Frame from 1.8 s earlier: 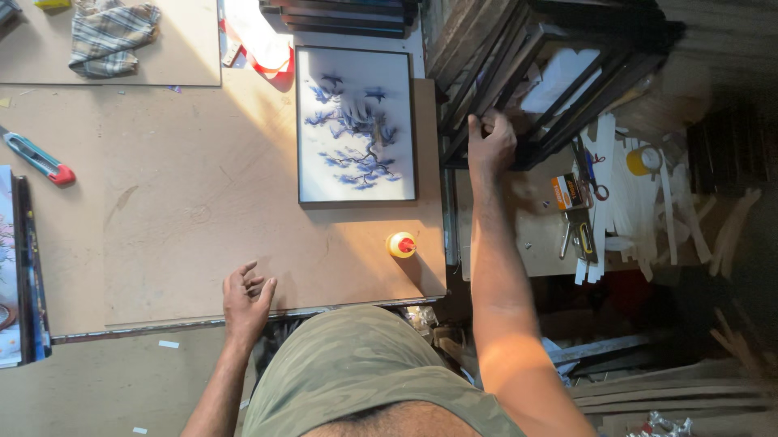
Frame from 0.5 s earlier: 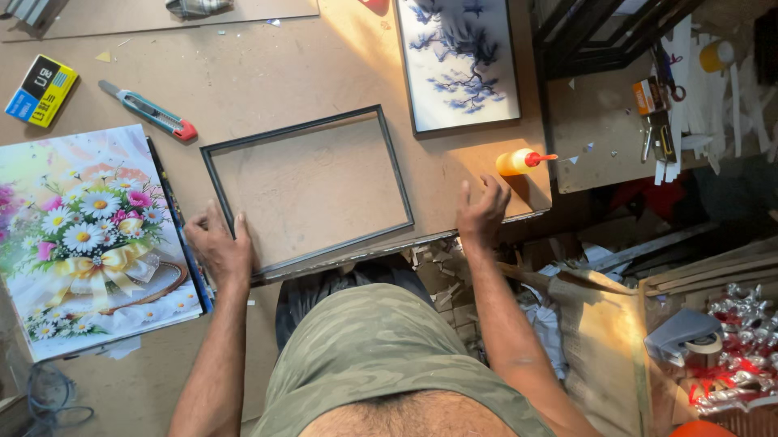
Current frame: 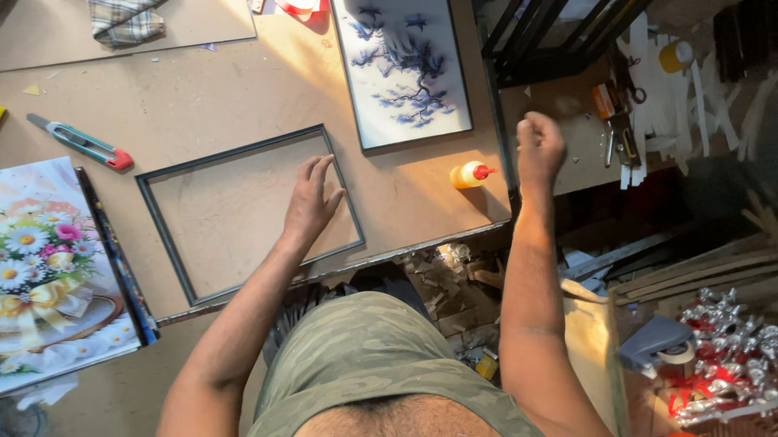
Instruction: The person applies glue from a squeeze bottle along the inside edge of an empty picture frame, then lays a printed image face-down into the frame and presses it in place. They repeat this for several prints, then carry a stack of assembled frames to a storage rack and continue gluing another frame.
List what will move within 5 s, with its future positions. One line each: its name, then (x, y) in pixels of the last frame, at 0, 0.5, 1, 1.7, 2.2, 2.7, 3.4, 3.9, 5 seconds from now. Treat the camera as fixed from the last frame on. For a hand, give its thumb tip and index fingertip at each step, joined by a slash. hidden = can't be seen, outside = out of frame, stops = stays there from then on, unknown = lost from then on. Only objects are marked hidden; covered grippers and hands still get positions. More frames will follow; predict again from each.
yellow glue bottle with red nozzle: (468, 175) (468, 175) (468, 175) (385, 203) (192, 190) (129, 178) (299, 144) (328, 222) (150, 187)
thin black picture frame: (249, 214) (249, 214) (249, 214) (227, 213) (203, 215) (200, 213) (229, 215) (236, 219) (236, 210)
framed blue tree picture: (401, 67) (399, 67) (401, 73) (386, 83) stops
left hand: (344, 192)/(331, 153) (385, 178)/(351, 132) (385, 183)/(350, 137) (147, 236)/(119, 217) (137, 240)/(114, 219) (138, 242)/(114, 219) (150, 244)/(128, 217) (151, 245)/(127, 219) (135, 241)/(118, 217)
right hand: (523, 119)/(526, 112) (476, 117)/(465, 116) (488, 132)/(478, 128) (369, 215)/(389, 186) (176, 199)/(200, 168) (117, 191)/(126, 158) (288, 143)/(302, 125) (320, 228)/(330, 206) (139, 200)/(152, 170)

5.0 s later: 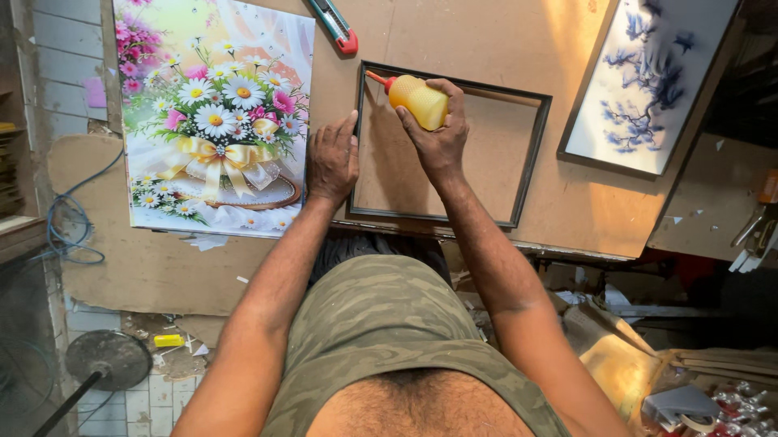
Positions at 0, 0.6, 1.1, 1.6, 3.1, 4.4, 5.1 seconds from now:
yellow glue bottle with red nozzle: (416, 100) (411, 93) (384, 237) (526, 231) (581, 231) stops
daisy bouquet print: (214, 121) (214, 121) (214, 121) (214, 121) (220, 99) (245, 97) (369, 112)
left hand: (354, 138)/(354, 109) (353, 139)/(353, 109) (352, 135)/(354, 109) (361, 140)/(362, 110) (156, 196)/(120, 181) (151, 202)/(126, 194) (238, 224)/(256, 185)
right hand: (401, 108)/(430, 84) (393, 100)/(421, 75) (387, 253)/(382, 226) (514, 242)/(532, 216) (552, 236)/(599, 240) (283, 228)/(304, 212) (452, 258)/(467, 204)

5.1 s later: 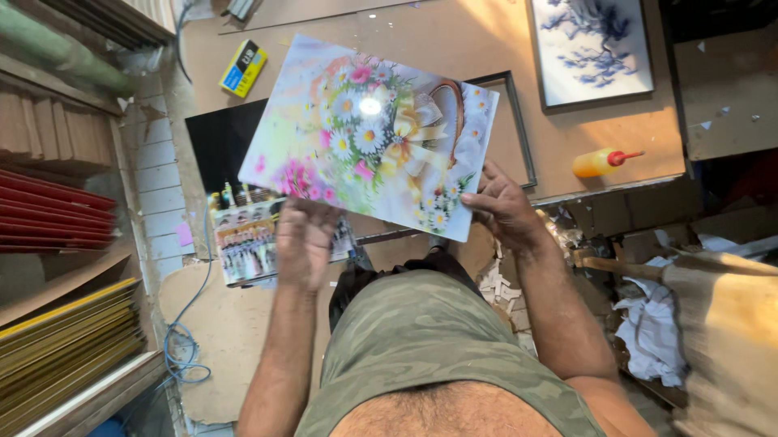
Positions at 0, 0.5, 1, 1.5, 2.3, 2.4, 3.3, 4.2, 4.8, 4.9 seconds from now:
thin black picture frame: (444, 143) (444, 143) (450, 145) (445, 148) (506, 85) (547, 49) (593, 23) stops
thin black picture frame: hidden hidden hidden hidden hidden hidden outside outside (455, 116) (440, 148)
daisy bouquet print: (371, 136) (438, 151) (443, 149) (440, 151) (496, 90) (534, 56) (589, 25) stops
left hand: (297, 210)/(303, 188) (388, 213)/(370, 189) (396, 207)/(374, 186) (389, 219)/(378, 209) (418, 181)/(410, 176) (464, 149)/(452, 142) (531, 75)/(504, 74) (526, 105)/(514, 92) (378, 182)/(365, 167) (373, 193)/(359, 178)
right hand: (465, 196)/(462, 156) (520, 158)/(525, 123) (521, 149)/(525, 114) (526, 179)/(531, 160) (631, 143)/(623, 124) (687, 100)/(676, 82) outside (704, 87)/(718, 63) (532, 185)/(529, 158) (523, 199)/(520, 183)

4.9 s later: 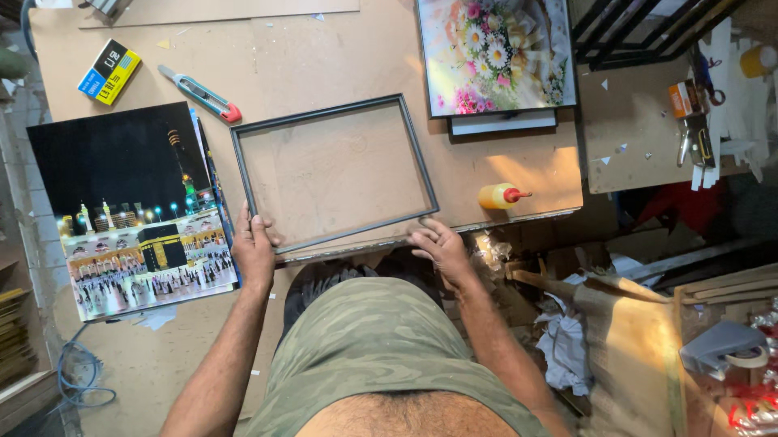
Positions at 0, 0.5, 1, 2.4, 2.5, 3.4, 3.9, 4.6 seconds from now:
yellow glue bottle with red nozzle: (497, 197) (499, 189) (395, 171) (422, 110) (437, 109) (455, 226) (303, 137) (291, 205)
thin black picture frame: (334, 172) (341, 177) (346, 174) (347, 177) (349, 180) (349, 181) (346, 173) (344, 172)
left hand: (259, 218)/(246, 200) (271, 203)/(251, 181) (268, 196)/(250, 175) (271, 198)/(257, 170) (272, 198)/(257, 169) (273, 198)/(257, 170) (260, 191)/(251, 170) (257, 188)/(248, 166)
right hand: (416, 231)/(419, 213) (471, 175)/(504, 171) (379, 181)/(398, 152) (405, 112)/(425, 92) (420, 110)/(440, 89) (438, 227)/(460, 208) (288, 144)/(307, 122) (281, 215)/(284, 186)

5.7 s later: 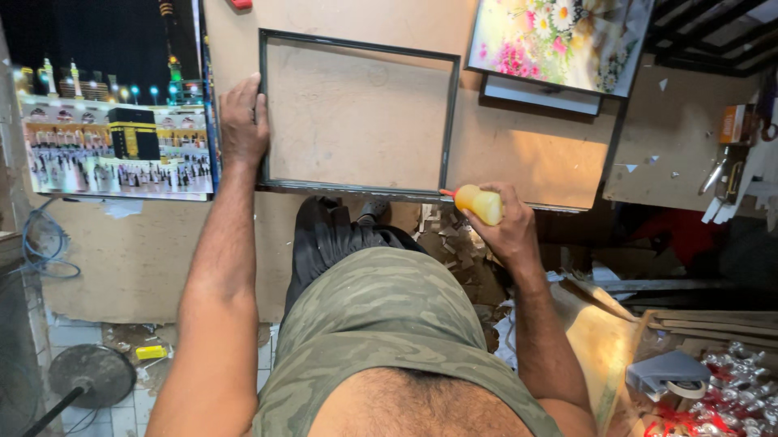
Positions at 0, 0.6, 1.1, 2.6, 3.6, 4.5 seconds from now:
yellow glue bottle with red nozzle: (478, 203) (513, 148) stops
thin black picture frame: (357, 114) (338, 114) (338, 114) (338, 114) (342, 117) (346, 114)
Kaaba at night print: (112, 85) (112, 85) (122, 84) (250, 99) (341, 116) (349, 114)
left hand: (260, 89)/(256, 64) (219, 148)/(195, 129) (58, 177)/(20, 166) (117, 132)/(138, 129) (261, 150)/(241, 111) (255, 171)/(242, 148)
right hand: (468, 211)/(489, 188) (506, 156)/(539, 131) (455, 174)/(473, 165) (319, 199)/(326, 157) (426, 151)/(434, 116) (420, 180)/(428, 162)

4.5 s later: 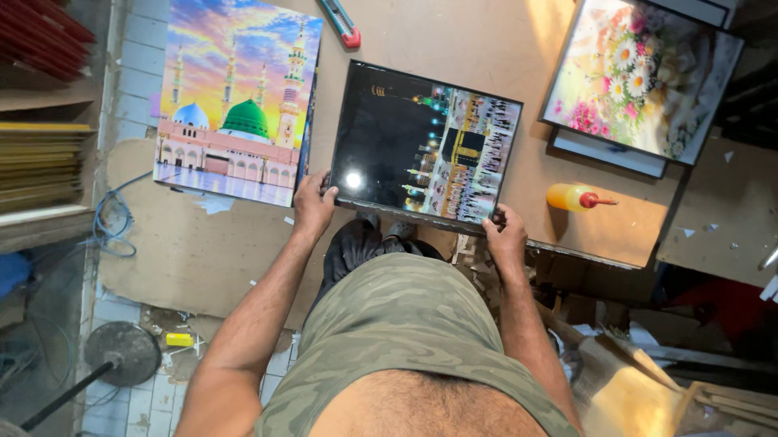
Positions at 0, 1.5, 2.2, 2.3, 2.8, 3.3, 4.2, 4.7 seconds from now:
thin black picture frame: (424, 147) (424, 149) (452, 137) (452, 138) (416, 165) (539, 86) (652, 73) (660, 73)
Kaaba at night print: (424, 147) (425, 149) (452, 138) (453, 138) (417, 165) (542, 87) (654, 73) (660, 73)
left hand: (336, 186)/(330, 165) (376, 132)/(357, 90) (367, 151)/(357, 119) (372, 145)/(357, 109) (343, 233)/(348, 208) (427, 209)/(427, 172) (579, 138)/(580, 106) (534, 148)/(524, 124)
right hand: (483, 216)/(493, 200) (483, 209)/(503, 196) (433, 216)/(443, 216) (426, 224)/(447, 216) (461, 257)/(465, 236) (590, 253)/(600, 218) (697, 159)/(714, 139) outside

